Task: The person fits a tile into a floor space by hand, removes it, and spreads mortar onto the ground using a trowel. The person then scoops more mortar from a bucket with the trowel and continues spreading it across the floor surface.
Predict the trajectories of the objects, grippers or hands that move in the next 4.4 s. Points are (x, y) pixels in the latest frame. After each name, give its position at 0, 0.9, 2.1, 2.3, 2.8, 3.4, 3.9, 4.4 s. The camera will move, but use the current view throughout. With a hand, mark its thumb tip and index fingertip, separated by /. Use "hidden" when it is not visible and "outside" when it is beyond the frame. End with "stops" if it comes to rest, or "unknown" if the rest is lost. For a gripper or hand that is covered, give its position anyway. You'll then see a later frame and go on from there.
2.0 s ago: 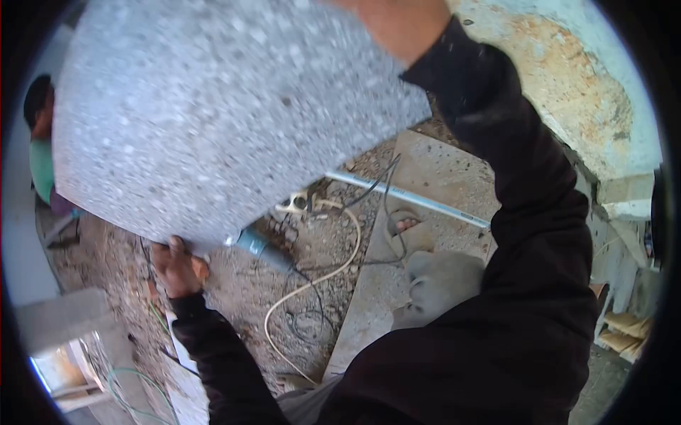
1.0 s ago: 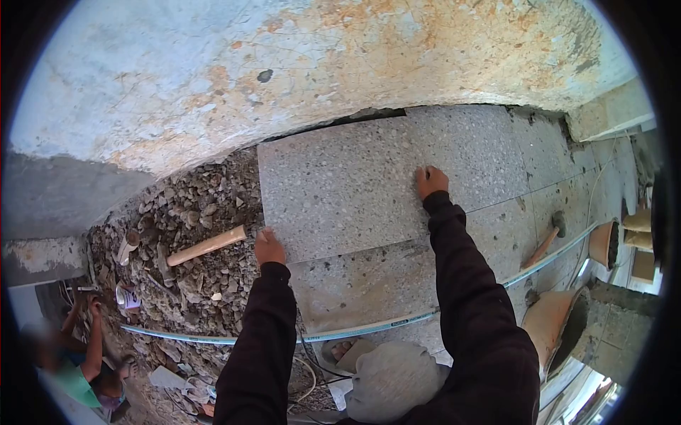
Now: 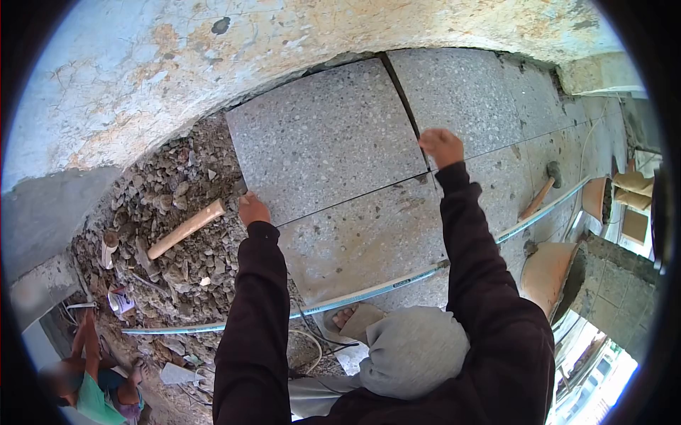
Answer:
gray speckled tile with terracotta back: hidden hidden outside (288, 422) (287, 424) (289, 424) outside outside
left hand: (248, 190)/(252, 198) (255, 194)/(253, 200) outside outside outside outside outside outside
right hand: (431, 132)/(426, 132) (420, 171)/(425, 162) outside outside (306, 420)/(302, 417) (297, 417)/(292, 406) outside outside

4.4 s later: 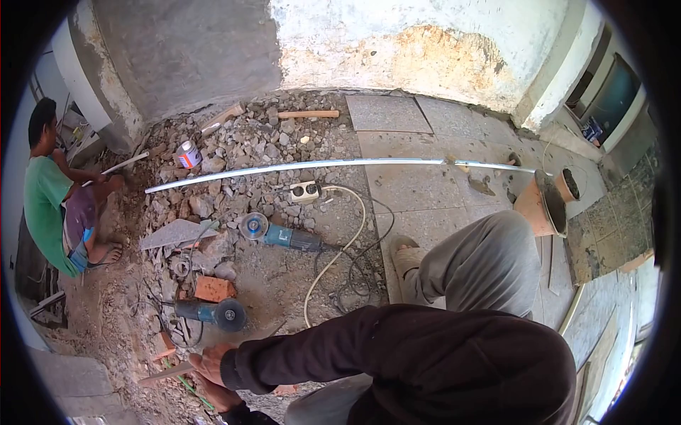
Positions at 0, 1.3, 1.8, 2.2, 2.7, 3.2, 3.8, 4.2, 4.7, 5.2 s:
gray speckled tile with terracotta back: (170, 373) hidden hidden hidden (614, 237) (592, 237) (582, 241) (582, 244) (586, 222) (578, 212)

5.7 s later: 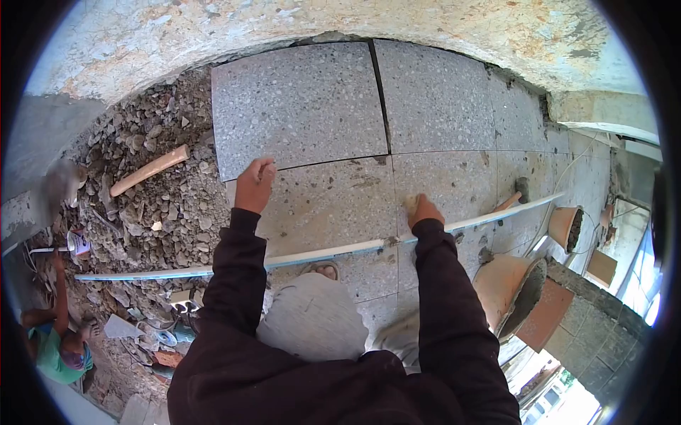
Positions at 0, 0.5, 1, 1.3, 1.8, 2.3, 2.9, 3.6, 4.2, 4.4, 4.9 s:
gray speckled tile with terracotta back: (300, 106) (300, 106) (300, 106) (300, 106) (295, 107) (293, 109) (296, 105) (301, 105) (295, 114) (288, 127) (116, 260)
trowel with wooden handle: (411, 206) (421, 240) (435, 195) (435, 206) (448, 207) stops
long white PVC pipe: (356, 248) (333, 252) (329, 258) stops
left hand: (273, 169)/(272, 163) (325, 265)/(326, 255) (310, 249)/(309, 238) (230, 147)/(218, 143) (228, 137)/(212, 142) (220, 145)/(215, 144) (219, 142)/(216, 141) (219, 146)/(215, 141) (208, 133)/(208, 144) (196, 163)/(199, 168) unknown
right hand: (410, 213)/(418, 200) (436, 188)/(450, 180) (481, 185)/(487, 190) (472, 204)/(485, 205) (386, 167)/(399, 149) (375, 162)/(390, 146) (375, 162)/(390, 146) (380, 165)/(391, 153) (391, 147)/(391, 149) (384, 162)/(386, 161) (282, 260)/(280, 236)

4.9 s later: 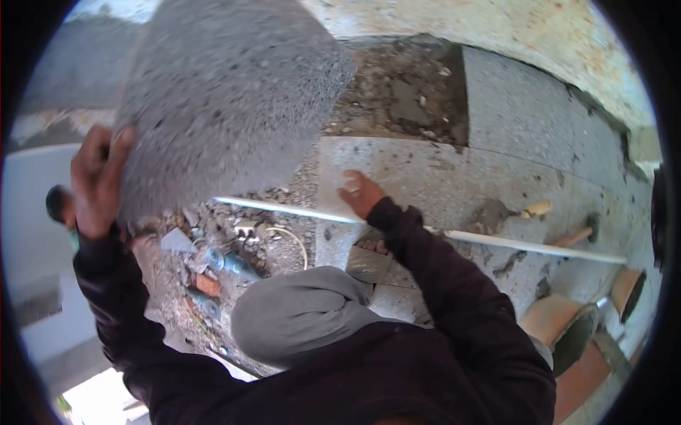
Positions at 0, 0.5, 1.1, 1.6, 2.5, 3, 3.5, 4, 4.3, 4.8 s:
gray speckled tile with terracotta back: (223, 101) (238, 122) (244, 142) (210, 114) (184, 98) (178, 132) (172, 129) (173, 125) (175, 124) (174, 91)
trowel with wooden handle: (505, 214) (505, 214) (505, 215) (484, 199) (446, 110) (442, 123) (433, 113) (406, 112) (365, 106) (429, 114)
left hand: (131, 132)/(116, 151) (158, 108)/(155, 103) (179, 137)/(175, 131) (170, 132)/(173, 141) (168, 143)/(177, 149) (171, 157)/(179, 161) (171, 158)/(180, 163) (171, 158)/(181, 164) (170, 155)/(180, 162) (169, 149)/(178, 156)
right hand: (344, 191)/(350, 175) (582, 228)/(584, 215) (533, 211)/(530, 206) (510, 229)/(516, 214) (478, 124)/(480, 120) (472, 135)/(476, 132) (457, 124)/(464, 124) (425, 116)/(435, 123) (392, 114)/(393, 105) (453, 105)/(442, 103)

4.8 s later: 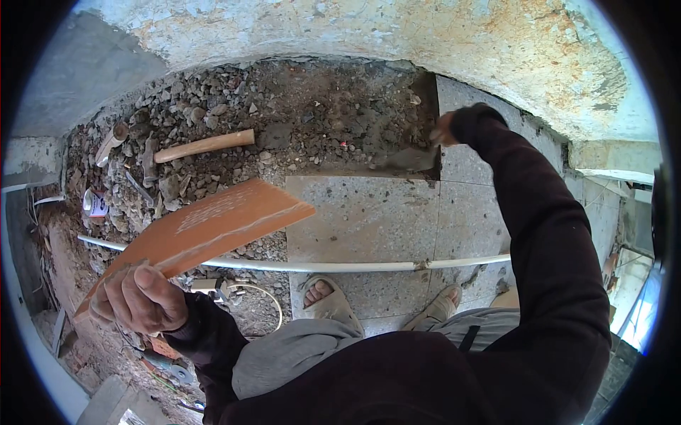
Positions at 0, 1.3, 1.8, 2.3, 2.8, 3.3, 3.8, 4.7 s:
gray speckled tile with terracotta back: (202, 228) hidden (543, 326) (310, 292) (425, 274) stops
trowel with wooden handle: (417, 156) hidden hidden hidden (527, 334) (521, 334) (515, 334) (512, 324)
large orange mortar bucket: (507, 301) (507, 301) (507, 301) (507, 301) (507, 301) (515, 319) (512, 328) (529, 330)

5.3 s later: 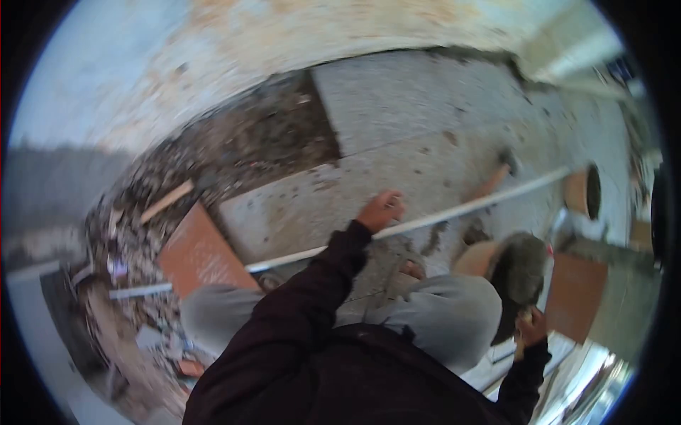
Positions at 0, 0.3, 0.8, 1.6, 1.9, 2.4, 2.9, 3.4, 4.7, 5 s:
trowel with wooden handle: (525, 285) (444, 184) (511, 162) (584, 272) (561, 197) (318, 157) (215, 211) (223, 184) (205, 186) (274, 122)
large orange mortar bucket: (500, 276) (500, 276) (500, 276) (545, 267) (507, 193) (242, 210) (220, 217) (202, 211) (195, 217) (186, 219)
left hand: (403, 208)/(401, 197) (400, 237)/(398, 231) (440, 241)/(439, 230) (535, 223)/(523, 220) (488, 179)/(468, 165) (194, 193)/(187, 180) (176, 230)/(167, 220) (176, 233)/(164, 223) (158, 250)/(154, 242) (160, 246)/(154, 237)
right hand: (519, 319)/(522, 315) (465, 236)/(468, 213) (515, 230)/(524, 213) (567, 296)/(565, 299) (533, 227)/(532, 224) (361, 203)/(369, 191) (226, 233)/(229, 230) (245, 198)/(249, 196) (240, 228)/(246, 213) (300, 148)/(304, 134)

